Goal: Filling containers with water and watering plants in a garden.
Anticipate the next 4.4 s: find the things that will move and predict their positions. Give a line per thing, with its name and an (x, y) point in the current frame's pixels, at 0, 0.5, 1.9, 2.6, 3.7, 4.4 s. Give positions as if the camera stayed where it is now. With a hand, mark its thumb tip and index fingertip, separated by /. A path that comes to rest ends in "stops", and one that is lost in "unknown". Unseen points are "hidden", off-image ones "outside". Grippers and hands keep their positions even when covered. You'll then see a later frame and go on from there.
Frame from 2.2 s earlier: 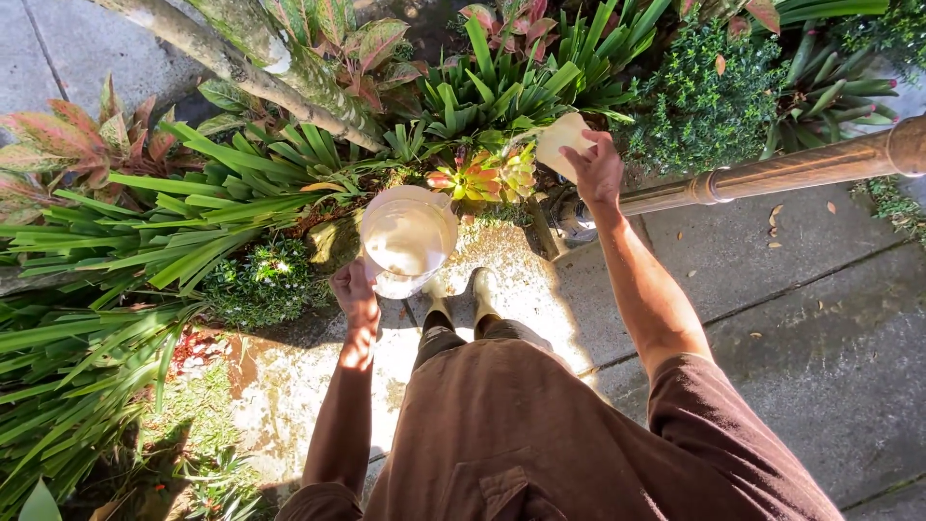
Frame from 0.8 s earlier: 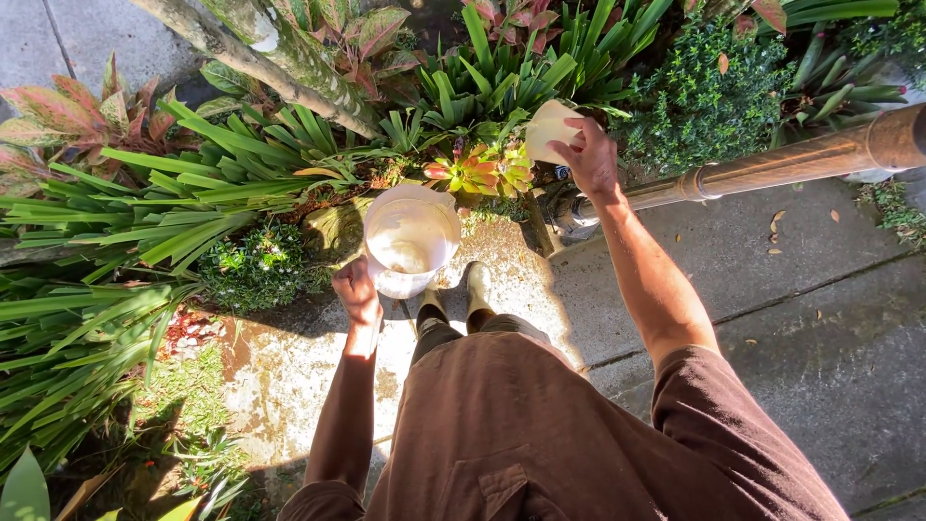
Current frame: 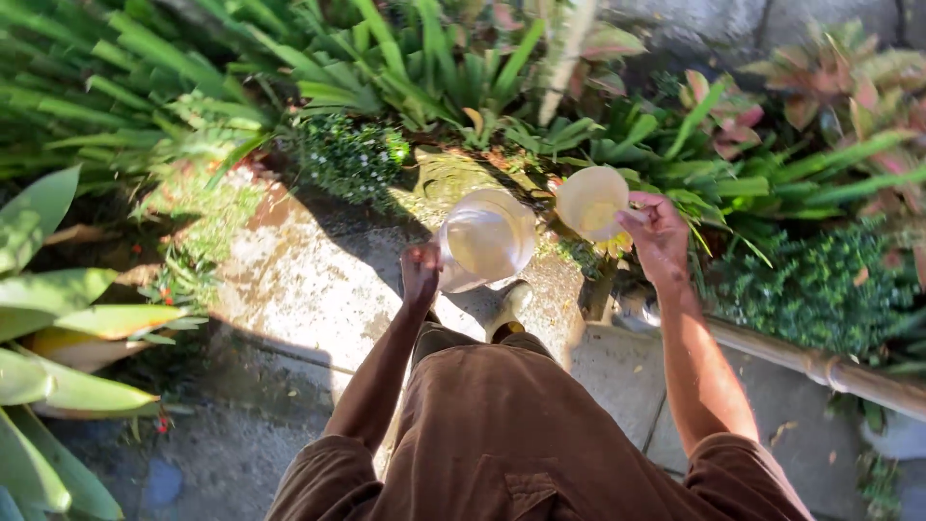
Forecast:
large translucent plastic pitcher: (485, 240) (331, 247) (165, 197) (172, 181) (263, 217) (138, 214)
small translucent measuring cup: (592, 203) (369, 143) (67, 7) (67, 57) (293, 184) (117, 148)
left hand: (434, 248)/(439, 264) (298, 257)/(300, 281) (144, 230)/(161, 247) (155, 199)/(169, 219) (237, 208)/(248, 227) (131, 246)/(150, 260)
right hand: (618, 216)/(630, 196) (373, 149)/(381, 125) (92, 59)/(62, 37) (78, 53)/(82, 25) (280, 204)/(291, 201) (136, 123)/(143, 120)

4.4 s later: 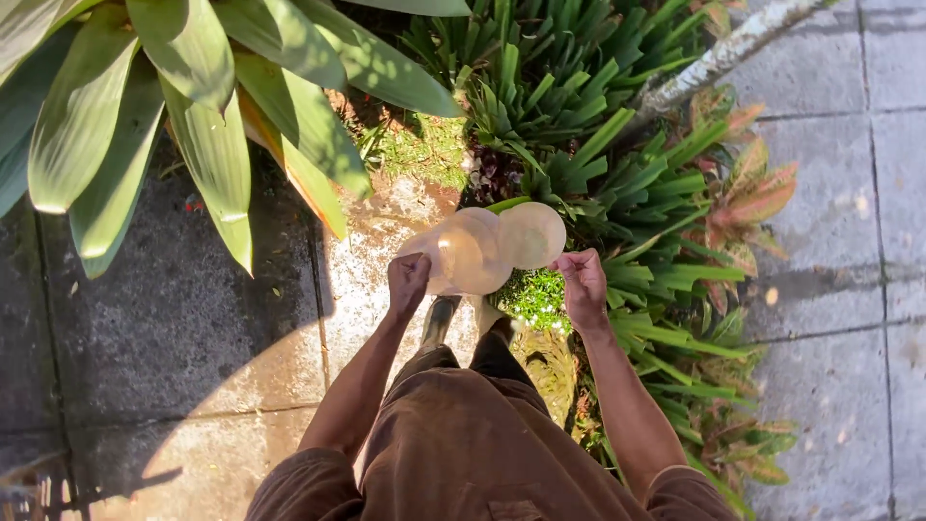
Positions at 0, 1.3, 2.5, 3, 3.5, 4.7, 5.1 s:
large translucent plastic pitcher: (463, 253) (369, 208) (365, 212) (403, 229) (444, 249) (304, 380) (224, 508)
small translucent measuring cup: (530, 236) (426, 178) (396, 141) (416, 213) (433, 241) (300, 367) (146, 518)
left hand: (428, 259)/(420, 281) (334, 236)/(345, 255) (336, 242)/(348, 261) (371, 254)/(383, 271) (409, 275)/(418, 295) (283, 413)/(300, 429) outside
right hand: (564, 260)/(568, 259) (429, 172)/(438, 173) (386, 126)/(392, 127) (417, 229)/(426, 210) (435, 282)/(434, 282) (305, 347)/(287, 324) (148, 496)/(125, 503)

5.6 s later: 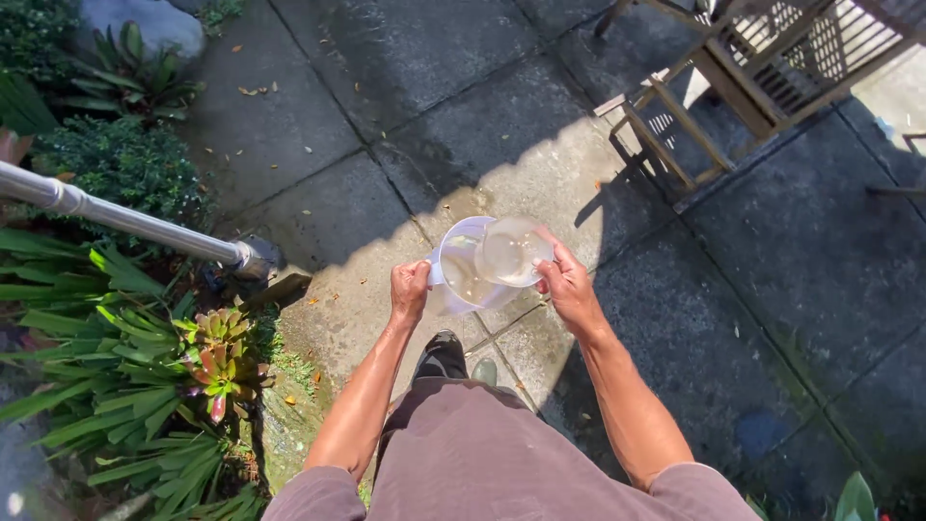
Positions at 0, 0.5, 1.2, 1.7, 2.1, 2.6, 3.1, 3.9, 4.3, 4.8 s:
large translucent plastic pitcher: (469, 268) (341, 153) (175, 55) (91, 85) (75, 119) (54, 77) (18, 40) outside outside outside
small translucent measuring cup: (512, 252) (371, 101) outside outside outside outside outside outside outside outside
left hand: (428, 261)/(431, 283) (301, 166)/(315, 185) (152, 82)/(176, 94) (91, 111)/(118, 113) (89, 136)/(114, 132) (70, 91)/(85, 77) (35, 49)/(51, 46) outside outside outside
right hand: (538, 263)/(536, 232) (393, 93)/(382, 78) outside outside outside outside outside outside outside outside

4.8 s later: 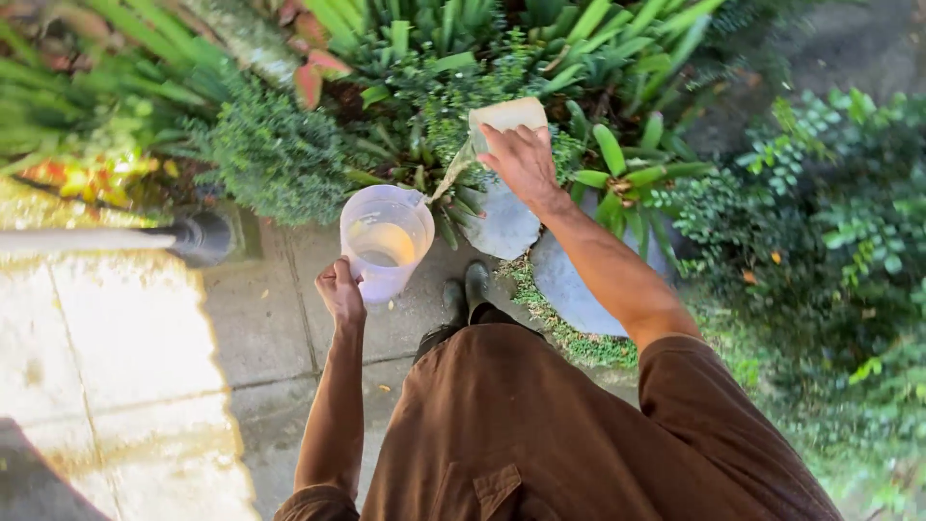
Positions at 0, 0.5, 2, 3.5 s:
large translucent plastic pitcher: (385, 242) (493, 202) (753, 233) (827, 250)
small translucent measuring cup: (506, 124) (664, 228) (923, 239) outside
left hand: (343, 257)/(357, 276) (466, 204)/(469, 223) (721, 156)/(713, 166) (663, 149)/(650, 159)
right hand: (483, 161)/(484, 126) (652, 246)/(648, 243) (814, 242)/(850, 245) (852, 265)/(880, 269)

